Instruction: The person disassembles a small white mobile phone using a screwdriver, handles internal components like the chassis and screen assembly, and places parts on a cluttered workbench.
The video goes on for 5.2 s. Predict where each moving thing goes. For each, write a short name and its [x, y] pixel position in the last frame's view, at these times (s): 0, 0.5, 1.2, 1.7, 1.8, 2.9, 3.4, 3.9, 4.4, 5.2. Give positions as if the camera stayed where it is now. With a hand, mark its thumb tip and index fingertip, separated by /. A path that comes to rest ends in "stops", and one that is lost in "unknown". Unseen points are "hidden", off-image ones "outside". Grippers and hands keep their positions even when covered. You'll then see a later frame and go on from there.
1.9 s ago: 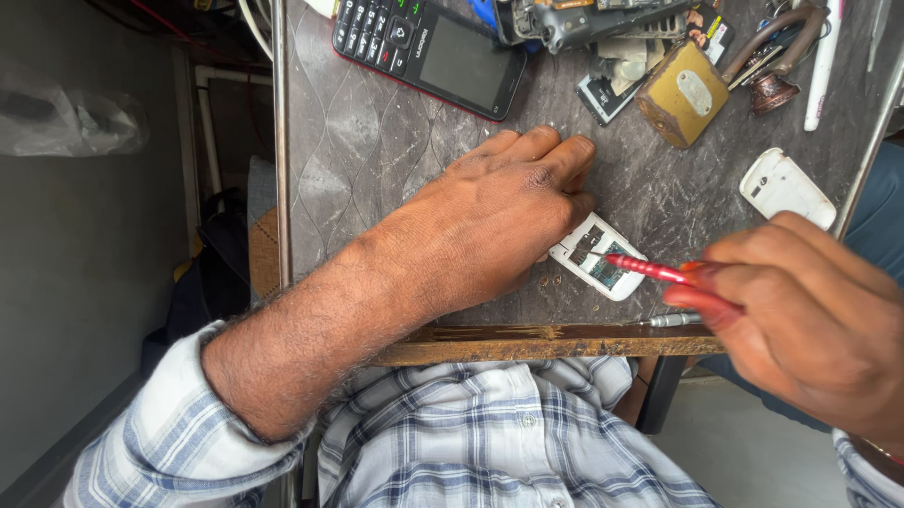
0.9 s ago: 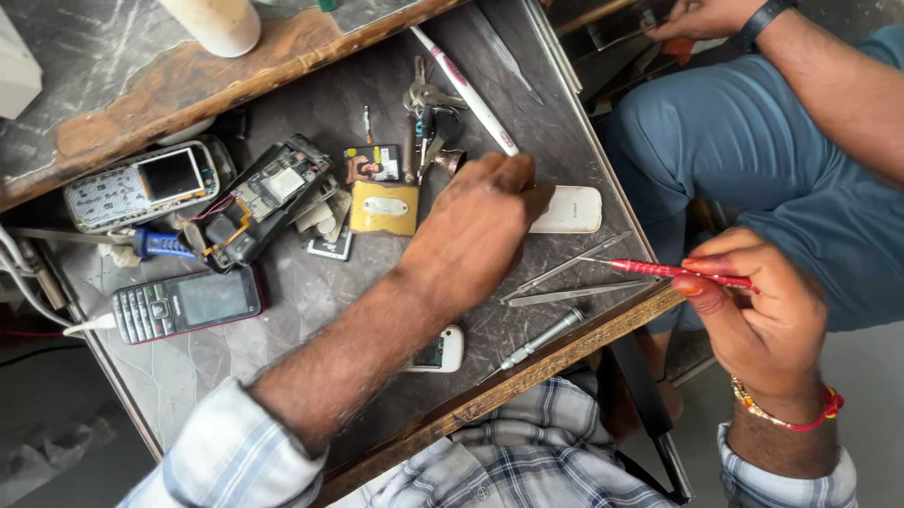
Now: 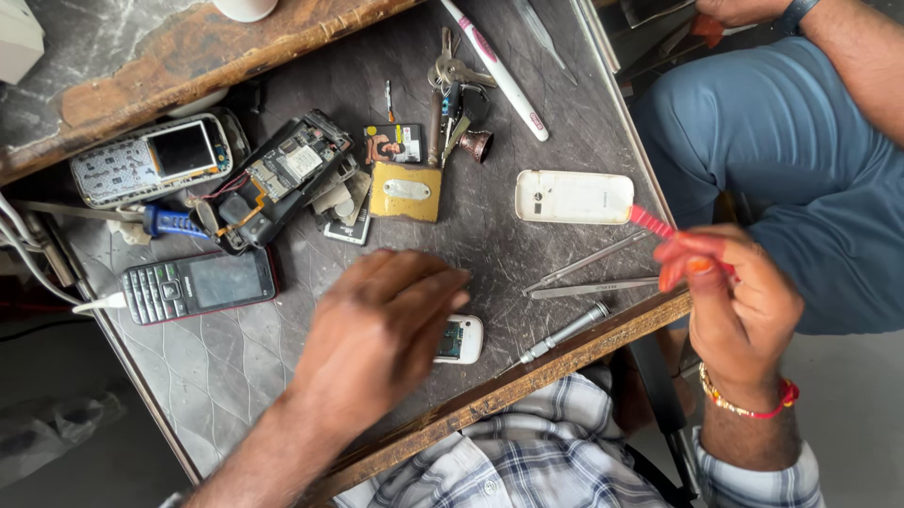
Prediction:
small white mobile phone: [452, 340] [391, 342] [393, 334] [406, 350] [409, 350] [386, 353] [381, 362] [381, 361] [389, 356] [438, 360]
red screwdriver: [667, 233] [550, 298] [519, 330] [531, 347] [531, 349] [507, 304] [457, 303] [434, 313] stops
left hand: [459, 305]/[465, 277] [365, 378]/[361, 314] [342, 364]/[331, 288] [353, 367]/[343, 309] [355, 367]/[342, 311] [334, 395]/[320, 321] [333, 405]/[323, 326] [332, 398]/[331, 330] [342, 398]/[337, 330] [415, 376]/[444, 347]
right hand: [689, 260]/[683, 247] [566, 312]/[569, 291] [523, 340]/[534, 327] [533, 337]/[558, 321] [535, 327]/[563, 325] [551, 309]/[546, 295] [456, 312]/[454, 293] [436, 330]/[430, 307] [416, 380]/[414, 362] [473, 375]/[460, 325]

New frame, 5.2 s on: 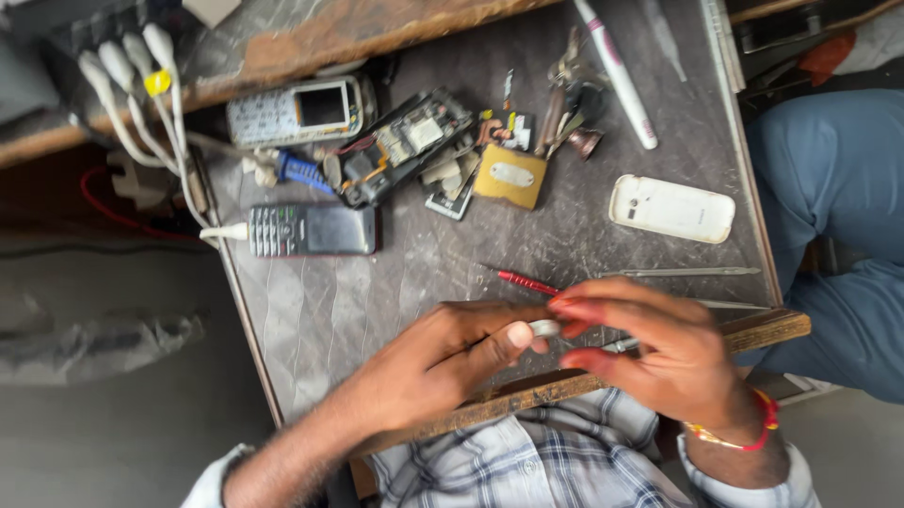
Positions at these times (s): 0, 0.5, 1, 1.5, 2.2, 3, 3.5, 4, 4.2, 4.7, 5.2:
small white mobile phone: [542, 329] [529, 330] [541, 336] [504, 362] [495, 314] [445, 316] [453, 331] [450, 342] [454, 337] [420, 362] [419, 353]
silver precision screwdriver: [619, 346] [636, 342] [621, 346] [605, 350] [605, 343] [622, 326] stops
long thin metal pry tool: [681, 272] [681, 272] [681, 272] [681, 272] [681, 272] [681, 272] [653, 258] [700, 253] [731, 292] [577, 275] [551, 312]
left hand: [533, 335]/[551, 319] [538, 362]/[547, 298] [538, 362]/[553, 312] [513, 330]/[539, 311] [402, 303]/[485, 282] [402, 304]/[433, 295] [471, 351]/[443, 328] [470, 361]/[439, 340] [470, 351]/[444, 327] [350, 301]/[421, 341] [365, 318]/[431, 341]
right hand: [571, 352]/[572, 301] [580, 360]/[598, 333] [561, 343]/[573, 336] [567, 366]/[572, 361] [562, 335]/[581, 309] [689, 285]/[704, 275] [673, 278]/[680, 253] [718, 281]/[720, 253] [705, 326]/[679, 296] [538, 306]/[538, 271] [495, 337]/[490, 301]

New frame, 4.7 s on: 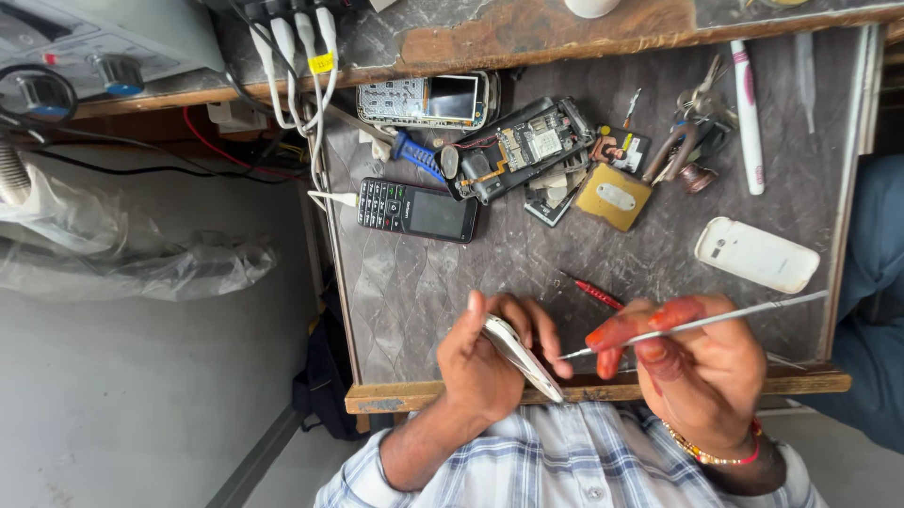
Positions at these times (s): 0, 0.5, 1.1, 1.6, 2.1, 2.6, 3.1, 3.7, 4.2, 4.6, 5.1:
small white mobile phone: [523, 358] [528, 353] [503, 320] [560, 383] [580, 380] [583, 383] [582, 388] [571, 381] [563, 396] [569, 409] [565, 412]
long thin metal pry tool: [698, 323] [602, 290] [586, 286] [613, 356] [698, 296] [637, 281] [614, 269] [722, 331] [732, 305] [745, 289] [728, 251]
left hand: [466, 290]/[523, 339] [482, 311]/[535, 342] [421, 290]/[478, 297] [569, 367]/[582, 348] [583, 389]/[610, 362] [582, 394]/[605, 366] [581, 398]/[605, 375] [573, 391]/[595, 363] [575, 425]/[573, 352] [574, 438]/[582, 367] [567, 439]/[581, 370]
right hand: [656, 343]/[662, 312] [615, 365]/[621, 335] [592, 351]/[587, 323] [599, 381]/[581, 351] [709, 391]/[675, 378] [690, 382]/[677, 358] [668, 386]/[651, 358] [731, 429]/[719, 398] [694, 408]/[689, 376] [679, 398]/[668, 370] [693, 379]/[672, 362]

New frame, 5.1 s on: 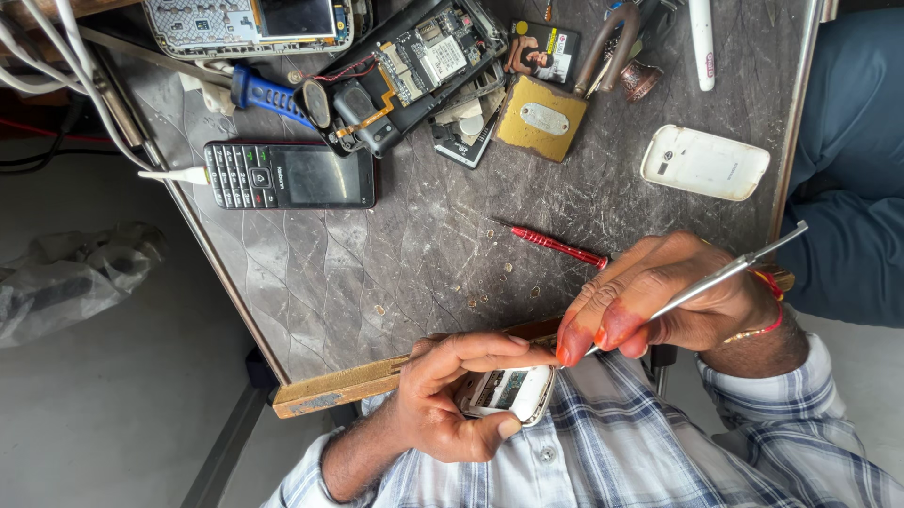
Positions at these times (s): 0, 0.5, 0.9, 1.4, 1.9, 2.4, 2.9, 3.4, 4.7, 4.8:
small white mobile phone: [508, 394] [510, 397] [500, 394] [495, 383] [521, 370] [527, 350] [529, 385] [532, 388] stops
long thin metal pry tool: [692, 292] [676, 283] [708, 320] [711, 359] [574, 338] [564, 428] [736, 345] [695, 422] [558, 377] [554, 380]
left hand: [515, 421]/[519, 344] [515, 426]/[523, 350] [501, 418]/[505, 346] [494, 411]/[486, 347] [523, 413]/[453, 393] [529, 398]/[519, 258] [534, 373]/[548, 305] [541, 380]/[547, 310] [544, 389]/[545, 314] [542, 389]/[542, 315]
right hand: [639, 357]/[616, 337] [632, 354]/[609, 337] [629, 367]/[618, 352] [627, 379]/[624, 356] [523, 358]/[525, 291] [535, 353]/[528, 347] [719, 367]/[659, 367] [643, 442]/[634, 417] [558, 412]/[537, 401] [561, 406]/[538, 399]

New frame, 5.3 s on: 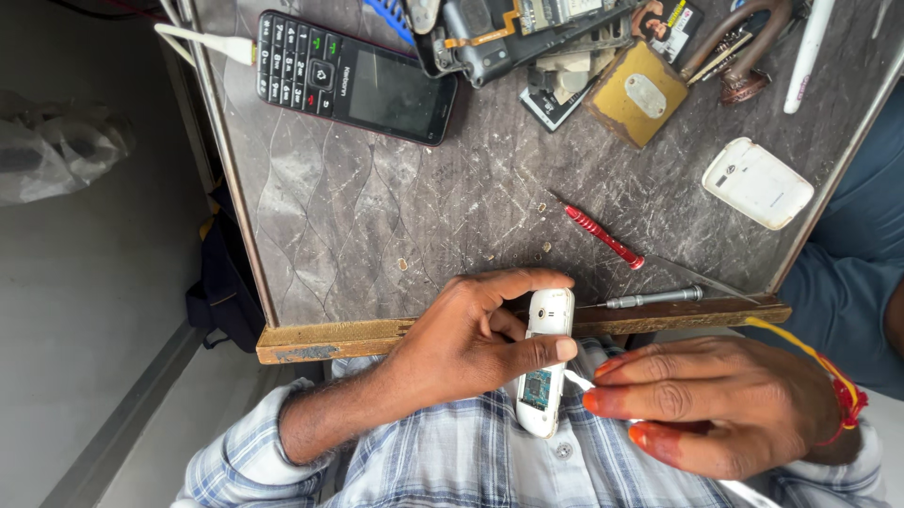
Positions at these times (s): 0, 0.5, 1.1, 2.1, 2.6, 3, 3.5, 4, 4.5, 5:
small white mobile phone: [544, 363] [545, 360] [545, 362] [545, 372] [527, 314] [521, 287] [517, 281] [517, 281] [508, 266] [506, 253]
long thin metal pry tool: [675, 446] [755, 459] [732, 422] [709, 447] [731, 409] [706, 405] [745, 378] [726, 377] [600, 394] [661, 380]
left hand: [566, 355]/[564, 289] [566, 349]/[566, 286] [564, 353]/[566, 291] [571, 355]/[567, 302] [533, 253]/[542, 238] [515, 220]/[538, 198] [493, 195]/[540, 187] [496, 195]/[538, 194] [454, 187]/[508, 181] [433, 196]/[473, 146]
right hand: [640, 435]/[654, 428] [687, 468]/[674, 449] [669, 432]/[648, 422] [657, 465]/[619, 445] [634, 402]/[655, 390] [600, 373]/[632, 371] [637, 362]/[675, 356] [625, 360]/[652, 355] [588, 397]/[621, 397] [611, 362]/[634, 359]

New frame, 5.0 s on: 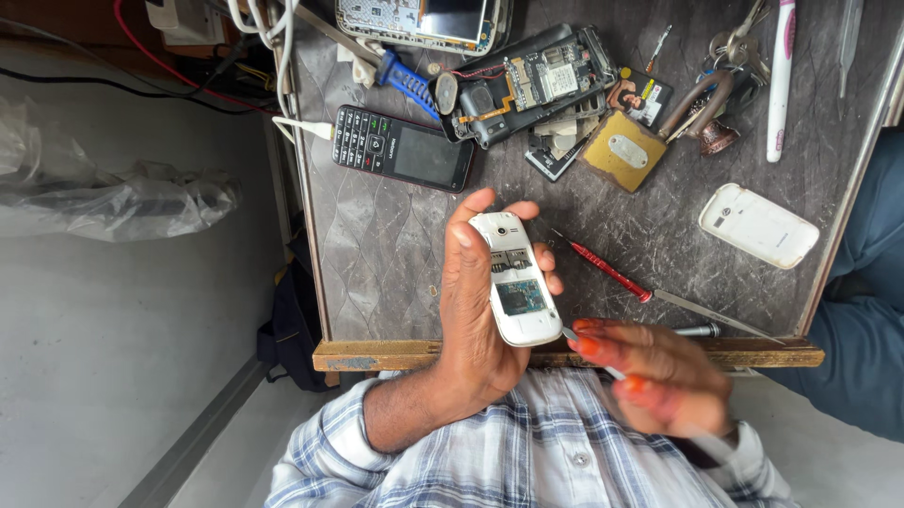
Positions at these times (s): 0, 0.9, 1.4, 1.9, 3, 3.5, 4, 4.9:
small white mobile phone: [514, 279] [506, 263] [510, 262] [537, 253] [542, 257] [542, 257] [542, 255] [550, 248]
long thin metal pry tool: [658, 401] [691, 404] [621, 432] [695, 383] [708, 365] [731, 341] [732, 333] [648, 386]
left hand: [453, 232]/[491, 195] [506, 241]/[478, 204] [501, 242]/[479, 202] [530, 260]/[494, 191] [547, 270]/[511, 203] [546, 269]/[514, 203] [548, 268]/[518, 210] [559, 274]/[513, 197]
right hand: [613, 382]/[632, 379] [609, 362]/[625, 347] [584, 373]/[604, 378] [628, 337]/[655, 334] [636, 332]/[661, 311] [646, 319]/[668, 300] [643, 313]/[664, 294] [595, 328]/[622, 330]

